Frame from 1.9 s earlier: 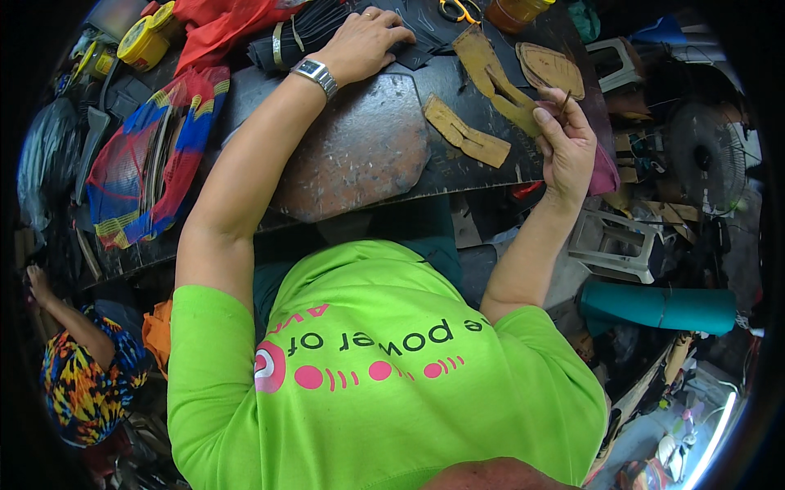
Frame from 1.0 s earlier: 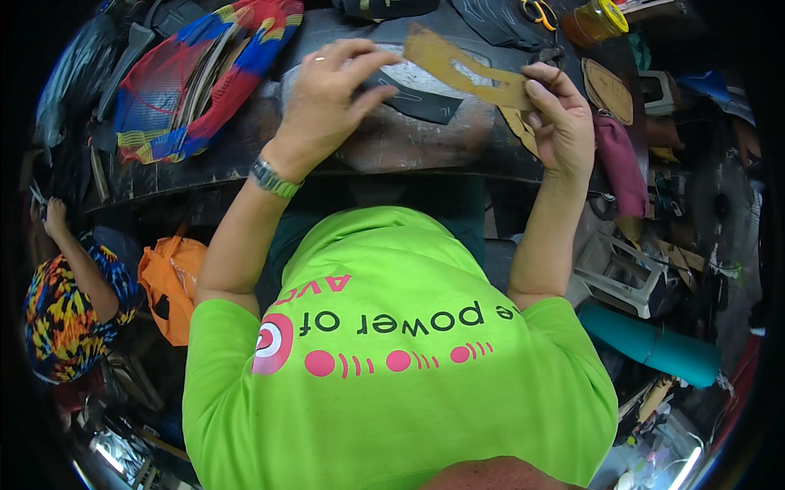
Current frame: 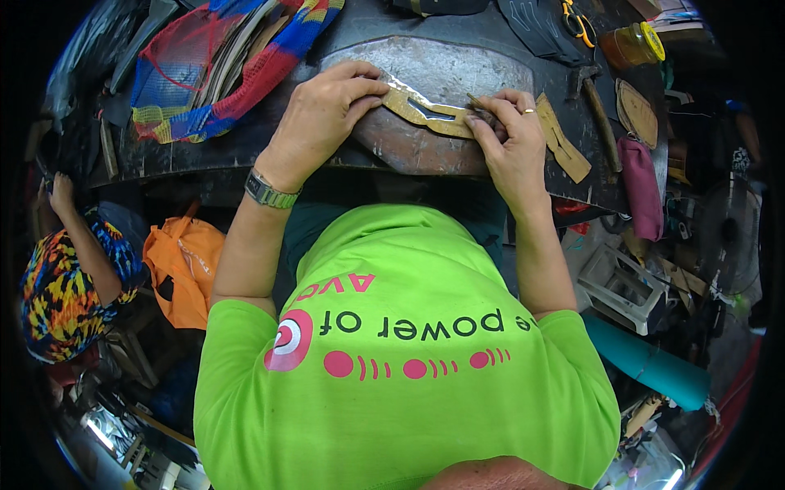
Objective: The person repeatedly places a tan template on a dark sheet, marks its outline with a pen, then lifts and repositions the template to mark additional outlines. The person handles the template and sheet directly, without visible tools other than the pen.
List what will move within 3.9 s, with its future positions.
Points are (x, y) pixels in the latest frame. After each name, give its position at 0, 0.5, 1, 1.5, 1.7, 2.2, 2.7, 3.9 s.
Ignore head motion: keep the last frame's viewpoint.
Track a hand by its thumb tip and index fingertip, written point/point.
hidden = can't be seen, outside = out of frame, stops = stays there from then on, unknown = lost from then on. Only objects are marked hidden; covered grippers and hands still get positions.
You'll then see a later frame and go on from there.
thin marking pen: (476, 99) (475, 114) (470, 108) (468, 107) (468, 109) (469, 110) (469, 111) (480, 121)
left hand: (378, 98)/(381, 84) (374, 98)/(382, 83) (370, 102)/(378, 87) (367, 106)/(375, 91) (368, 110)/(377, 93) (372, 126)/(381, 96) (367, 116)/(373, 102) (391, 182)/(411, 119)
right hand: (470, 124)/(475, 104) (475, 140)/(476, 110) (471, 138)/(468, 104) (471, 141)/(468, 106) (472, 140)/(468, 106) (473, 142)/(468, 108) (474, 145)/(467, 109) (481, 142)/(480, 114)

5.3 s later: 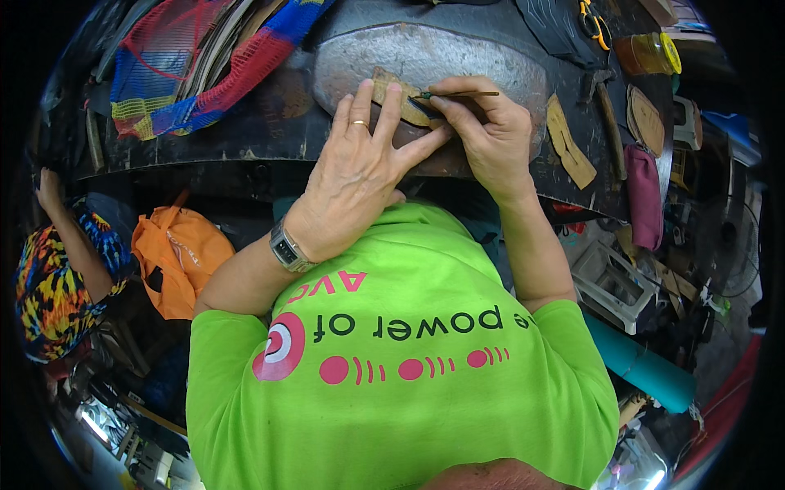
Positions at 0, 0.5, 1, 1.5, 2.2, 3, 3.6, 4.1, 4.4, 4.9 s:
thin marking pen: (459, 94) (503, 108) (464, 90) (458, 104) (478, 113) (513, 106) (461, 92) (503, 104) (466, 92) (473, 116)
right hand: (440, 101)/(436, 88) (482, 111)/(480, 103) (443, 98)/(435, 86) (442, 111)/(432, 98) (459, 122)/(452, 111) (491, 106)/(486, 96) (442, 101)/(437, 89) (480, 108)/(475, 99) (447, 95)/(440, 87) (455, 122)/(447, 110)

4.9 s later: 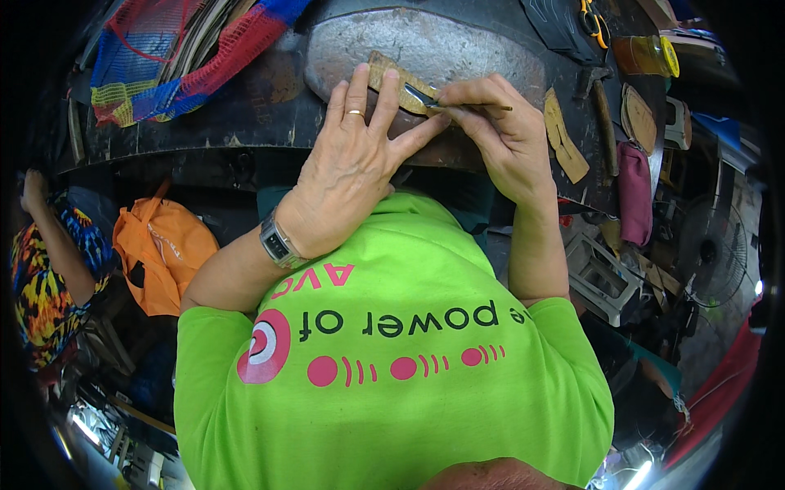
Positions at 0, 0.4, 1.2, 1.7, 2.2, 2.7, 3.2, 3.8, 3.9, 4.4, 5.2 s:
tan slotted cardboard template: (417, 94) (417, 94) (419, 94) (565, 30) (596, 41) (622, 90) (555, 73) (419, 96) (419, 97) stops
thin marking pen: (472, 107) (491, 105) (467, 89) (594, 60) (618, 81) (629, 111) (596, 103) (456, 96) (455, 97) (455, 92) (491, 99)
black leather piece: (420, 96) (420, 96) (422, 97) (555, 34) stops
black leather piece: hidden hidden hidden hidden hidden outside (444, 108) (410, 103) (410, 104) (419, 102) (422, 104)
right hand: (453, 111)/(445, 99) (475, 107)/(465, 99) (464, 115)/(468, 85) (562, 53)/(564, 48) (597, 61)/(600, 58) (614, 112)/(620, 106) (576, 101)/(576, 85) (462, 104)/(452, 85) (461, 105)/(451, 87) (456, 101)/(447, 85) (480, 133)/(481, 99)

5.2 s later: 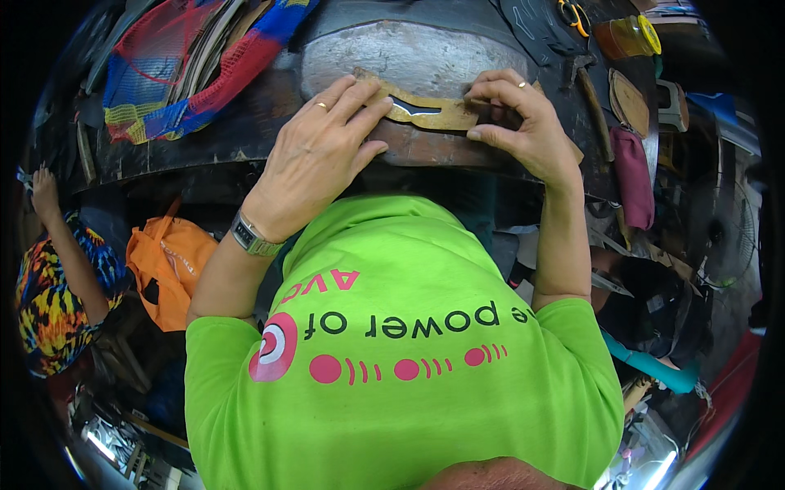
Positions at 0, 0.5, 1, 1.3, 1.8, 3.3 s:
left hand: (375, 143)/(384, 100) (392, 187)/(433, 124) (384, 186)/(433, 125) (386, 186)/(436, 126) (384, 175)/(439, 125) unknown
right hand: (472, 131)/(469, 99) (468, 135)/(467, 104) (473, 135)/(472, 95) (469, 133)/(470, 99) (487, 117)/(482, 92) (466, 103)/(465, 94)

